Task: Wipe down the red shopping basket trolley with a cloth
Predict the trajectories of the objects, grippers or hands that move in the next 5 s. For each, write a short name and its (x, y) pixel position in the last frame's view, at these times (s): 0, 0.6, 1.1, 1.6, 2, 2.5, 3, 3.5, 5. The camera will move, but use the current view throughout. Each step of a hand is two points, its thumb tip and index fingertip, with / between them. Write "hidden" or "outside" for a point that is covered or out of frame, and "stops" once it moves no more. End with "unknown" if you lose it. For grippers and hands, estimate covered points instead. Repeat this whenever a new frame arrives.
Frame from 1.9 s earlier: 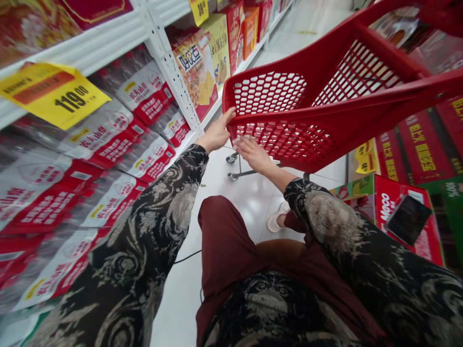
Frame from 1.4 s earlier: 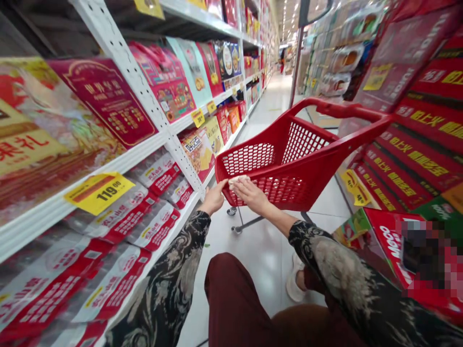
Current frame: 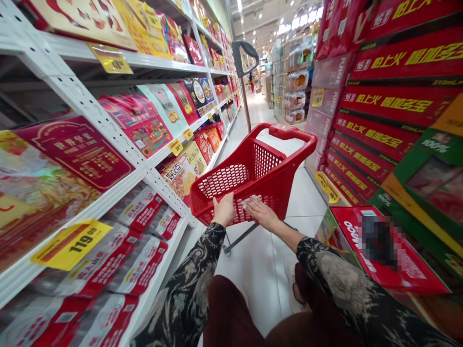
small white cloth: (249, 202) (261, 195) (269, 189) (261, 179) (272, 178) (266, 174) (291, 160) (294, 164) (274, 175)
left hand: (230, 206)/(234, 192) (243, 204)/(245, 189) (253, 202)/(254, 185) (260, 202)/(258, 184) (260, 204)/(258, 185) stops
right hand: (251, 211)/(244, 208) (265, 201)/(258, 197) (272, 194)/(265, 189) (263, 188)/(257, 182) (275, 185)/(268, 178) (268, 178)/(264, 174) (293, 159)/(290, 158) (298, 163)/(293, 162) (272, 172)/(274, 162)

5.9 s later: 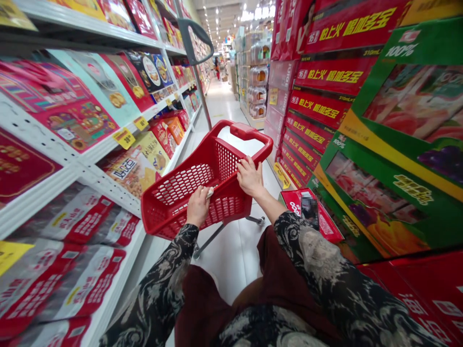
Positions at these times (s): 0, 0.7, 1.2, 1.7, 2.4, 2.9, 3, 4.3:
red shopping basket trolley: (205, 180) (210, 178) (212, 177) (213, 177) (217, 176) (226, 173) (228, 173) (229, 178)
small white cloth: (209, 192) (200, 198) (200, 199) (205, 197) (199, 203) (215, 198) (213, 200) (221, 211)
left hand: (209, 196)/(211, 187) (199, 203)/(202, 194) (198, 204)/(201, 195) (202, 202)/(206, 194) (196, 209)/(200, 200) (210, 206)/(215, 196) (208, 209)/(213, 198) (216, 219)/(221, 209)
right hand: (238, 172)/(235, 164) (242, 169)/(240, 161) (235, 184)/(227, 174) (239, 184)/(230, 173) (234, 191)/(227, 179) (234, 195)/(227, 183) (238, 196)/(228, 184) (246, 192)/(240, 178)

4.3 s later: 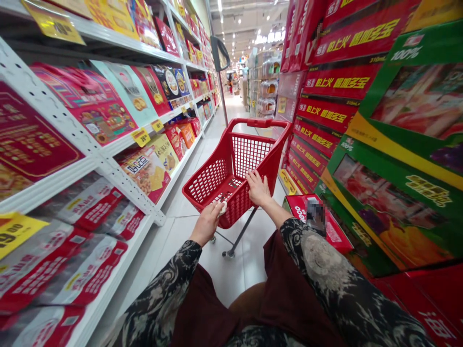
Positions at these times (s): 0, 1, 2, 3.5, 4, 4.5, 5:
red shopping basket trolley: (233, 174) (232, 175) (230, 182) (222, 175) stops
small white cloth: (223, 206) (225, 204) (244, 219) (212, 205) (205, 206) (204, 193) (227, 197)
left hand: (218, 214)/(224, 204) (220, 211)/(227, 203) (238, 226)/(247, 215) (208, 210)/(213, 202) (202, 209)/(206, 203) (206, 191)/(204, 185) (220, 185)/(231, 188)
right hand: (250, 190)/(244, 175) (241, 192)/(235, 184) (247, 203)/(245, 187) (247, 184)/(247, 178) (247, 186)/(246, 180) (242, 194)/(240, 189) (221, 204)/(220, 188)

